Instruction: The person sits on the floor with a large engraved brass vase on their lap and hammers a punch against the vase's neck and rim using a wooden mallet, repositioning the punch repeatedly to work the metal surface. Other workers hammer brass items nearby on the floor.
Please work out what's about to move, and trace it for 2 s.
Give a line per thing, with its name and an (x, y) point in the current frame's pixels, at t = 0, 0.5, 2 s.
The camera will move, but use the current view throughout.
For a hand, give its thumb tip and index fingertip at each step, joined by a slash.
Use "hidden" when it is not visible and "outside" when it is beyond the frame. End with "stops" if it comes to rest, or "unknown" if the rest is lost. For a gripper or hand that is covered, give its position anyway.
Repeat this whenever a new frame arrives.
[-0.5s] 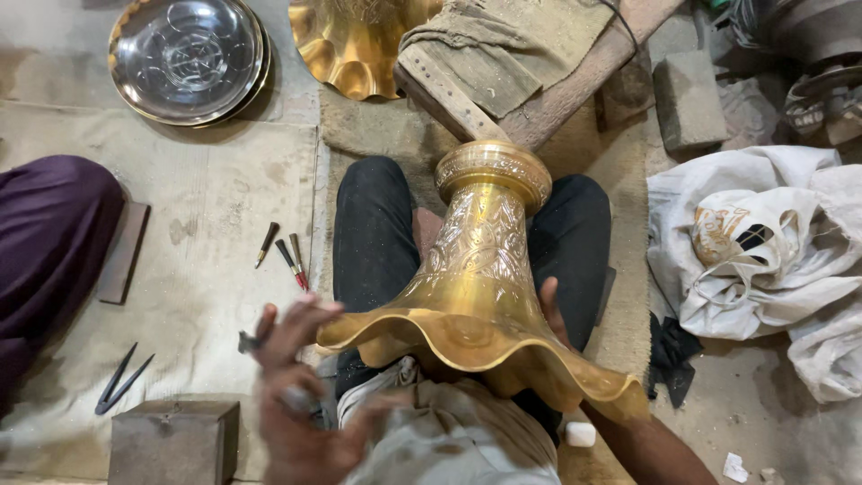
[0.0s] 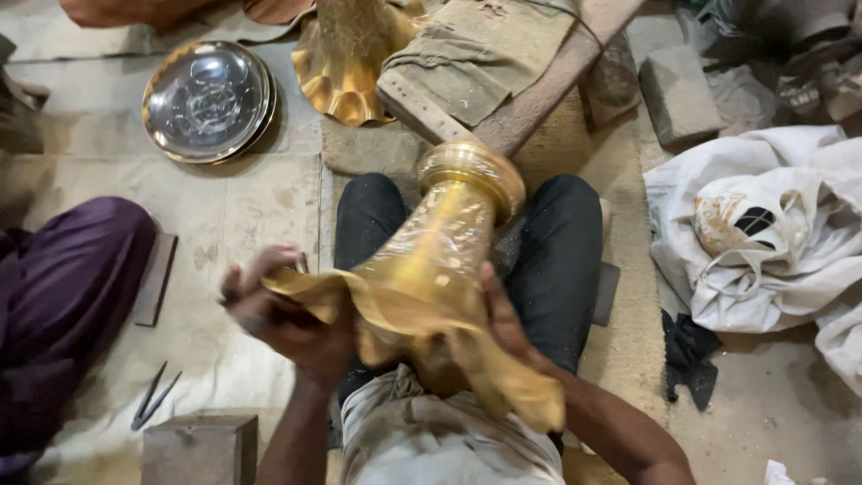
large engraved brass vase with fluted rim: (431, 273) (371, 261) (194, 236)
dark metal punch: (250, 307) (193, 243) (54, 301)
left hand: (349, 280)/(282, 288) (265, 230)/(206, 231) (95, 283)/(74, 284)
right hand: (491, 269)/(436, 273) (445, 258)/(413, 243) (206, 281)/(200, 222)

